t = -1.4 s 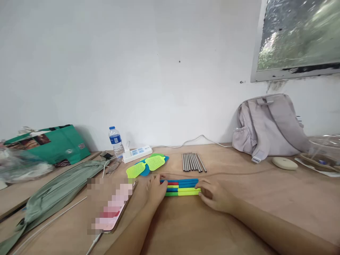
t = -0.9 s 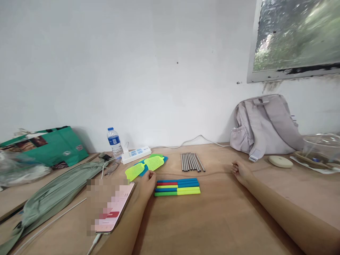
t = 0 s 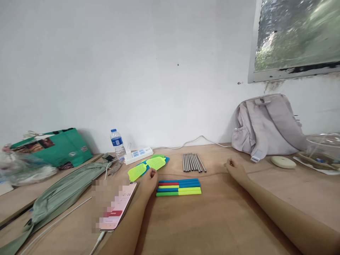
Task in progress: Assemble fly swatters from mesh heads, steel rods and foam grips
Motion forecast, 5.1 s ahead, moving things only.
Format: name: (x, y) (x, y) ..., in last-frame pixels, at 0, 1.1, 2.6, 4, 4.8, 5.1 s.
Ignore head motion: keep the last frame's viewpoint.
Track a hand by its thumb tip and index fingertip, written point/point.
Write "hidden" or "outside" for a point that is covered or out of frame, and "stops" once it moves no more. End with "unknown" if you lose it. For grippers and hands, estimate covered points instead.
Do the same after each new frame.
neon yellow mesh swatter head: (156, 163) (156, 163) (157, 163) (171, 188) (175, 191) (176, 191)
telescopic steel rod: (202, 163) (202, 163) (202, 163) hidden (211, 185) (213, 187)
left hand: (155, 174)/(157, 175) (157, 168)/(157, 167) (153, 171)/(157, 163) (167, 176)/(164, 175) (177, 183)/(167, 175) (179, 186)/(169, 176)
right hand: (224, 165)/(228, 165) (155, 196)/(147, 189) (204, 168)/(203, 168) unknown

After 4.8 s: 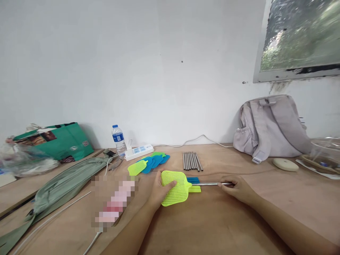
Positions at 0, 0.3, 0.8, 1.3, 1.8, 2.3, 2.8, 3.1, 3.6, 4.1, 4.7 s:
neon yellow mesh swatter head: (175, 188) (176, 189) (180, 192) (181, 191) (170, 171) (138, 173) (135, 173) (138, 171) (138, 173) (146, 175) (147, 179)
telescopic steel rod: (211, 184) (213, 186) (214, 190) (215, 191) (203, 185) (178, 176) (171, 176) (173, 178) (173, 178) (180, 182) (182, 181)
neon yellow foam grip: (193, 191) (193, 191) (193, 191) (193, 191) (193, 191) (193, 191) (190, 195) (193, 195) (209, 173) (222, 189) (213, 187)
left hand: (177, 180)/(168, 172) (180, 184)/(169, 174) (181, 188)/(171, 178) (181, 189)/(174, 178) (174, 178)/(172, 163) (177, 180)/(179, 175) (171, 179)/(171, 178) (173, 181)/(173, 179) (175, 180)/(174, 179) (180, 183)/(181, 181) (180, 183)/(181, 182)
right hand: (219, 185)/(221, 190) (218, 188)/(222, 194) (218, 190)/(228, 199) (217, 189)/(228, 199) (207, 189)/(211, 197) (206, 197)/(199, 182) (205, 202)/(201, 197) (204, 197)/(198, 195) (211, 182)/(208, 186) (214, 190)/(211, 188) (214, 187)/(213, 185)

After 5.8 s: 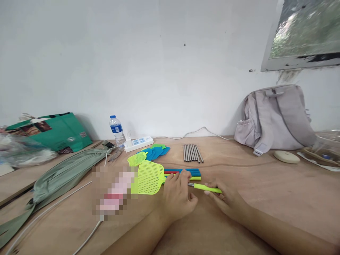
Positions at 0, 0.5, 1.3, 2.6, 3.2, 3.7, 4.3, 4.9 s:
neon yellow mesh swatter head: (149, 178) (150, 178) (163, 160) (151, 163) (131, 157) (131, 160) (114, 163) (99, 161)
telescopic steel rod: (189, 184) (190, 186) (197, 168) (190, 167) (193, 158) (198, 167) (200, 163) (203, 162)
neon yellow foam grip: (208, 188) (207, 190) (215, 172) (218, 169) (238, 159) (258, 175) (274, 161) (294, 161)
left hand: (188, 195)/(191, 182) (188, 194)/(193, 183) (178, 171)/(184, 165) (165, 165)/(172, 164) (149, 158)/(151, 157) (175, 167)/(177, 166) (164, 164)/(165, 165) (152, 162)/(152, 164)
right hand: (209, 193)/(205, 190) (208, 194)/(204, 191) (214, 175)/(210, 172) (218, 171)/(218, 169) (237, 161)/(237, 160) (222, 172)/(223, 176) (239, 161)/(242, 164) (256, 161)/(260, 164)

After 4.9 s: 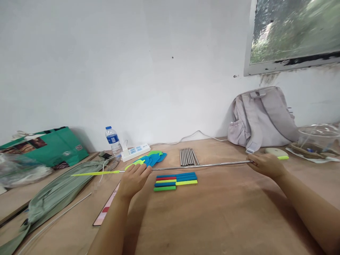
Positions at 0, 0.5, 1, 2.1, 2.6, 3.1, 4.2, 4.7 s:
neon yellow mesh swatter head: (96, 174) (94, 164) (66, 179) (78, 181) (72, 172) (39, 185) (86, 176) (96, 174)
telescopic steel rod: (198, 166) (194, 164) (178, 172) (185, 171) (174, 167) (159, 166) (185, 167) (190, 167)
neon yellow foam grip: (280, 157) (276, 163) (260, 164) (264, 161) (248, 163) (239, 152) (259, 161) (265, 162)
left hand: (148, 170)/(149, 172) (154, 167)/(155, 162) (160, 172)/(165, 172) (168, 176)/(173, 172) (157, 171)/(164, 167) (149, 169)/(157, 164) (144, 165)/(140, 172) (144, 171)/(145, 167)
right hand: (248, 161)/(253, 164) (241, 162)/(247, 166) (229, 166)/(233, 170) (235, 166)/(240, 170) (245, 163)/(249, 166) (245, 158)/(247, 149) (253, 160)/(252, 160) (258, 161)/(260, 164)

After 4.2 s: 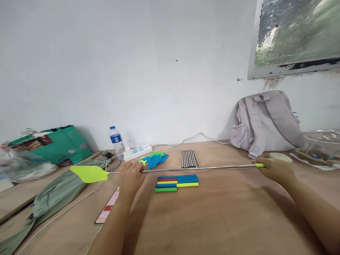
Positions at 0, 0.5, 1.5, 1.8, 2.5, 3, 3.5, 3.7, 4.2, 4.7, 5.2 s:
neon yellow mesh swatter head: (90, 174) (99, 172) (103, 172) (103, 172) (109, 170) (114, 173) (117, 174) (118, 175) (121, 175) (124, 175) (128, 175)
telescopic steel rod: (186, 169) (191, 169) (195, 169) (193, 170) (203, 168) (202, 168) (203, 168) (203, 168) (205, 169) (208, 169) (209, 169)
neon yellow foam grip: (261, 165) (268, 166) (270, 166) (265, 168) (269, 167) (273, 166) (270, 164) (269, 164) (270, 166) (278, 165) (278, 165)
left hand: (146, 165)/(141, 172) (145, 171)/(147, 167) (148, 175)/(148, 168) (148, 176)/(149, 169) (138, 167)/(142, 164) (141, 170)/(145, 166) (145, 175)/(149, 164) (146, 177)/(149, 167) (150, 174)/(154, 171) (144, 171)/(145, 172) (149, 173)/(149, 178)
right hand: (255, 164)/(254, 164) (261, 166)/(263, 168) (263, 163)/(264, 166) (261, 168)/(261, 172) unknown

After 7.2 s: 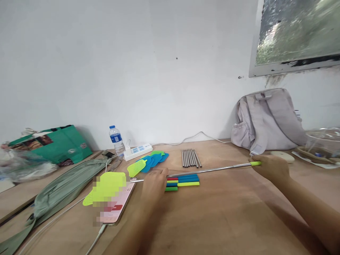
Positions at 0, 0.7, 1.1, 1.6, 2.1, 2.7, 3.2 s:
neon yellow mesh swatter head: (108, 188) (106, 188) (109, 186) (114, 189) (134, 178) (153, 167) (148, 167)
telescopic steel rod: (193, 172) (188, 174) (186, 173) (182, 178) (180, 177) (209, 164) (204, 167)
neon yellow foam grip: (257, 164) (247, 167) (243, 166) (229, 172) (224, 173) (254, 163) (247, 167)
left hand: (162, 176)/(164, 179) (153, 178)/(160, 169) (157, 176)/(161, 167) (163, 179)/(168, 169) unknown
right hand: (253, 161)/(255, 164) (245, 167)/(248, 171) (241, 165)/(242, 169) (229, 172)/(229, 176) (226, 174)/(226, 177) (250, 157)/(254, 164) (245, 168)/(249, 174)

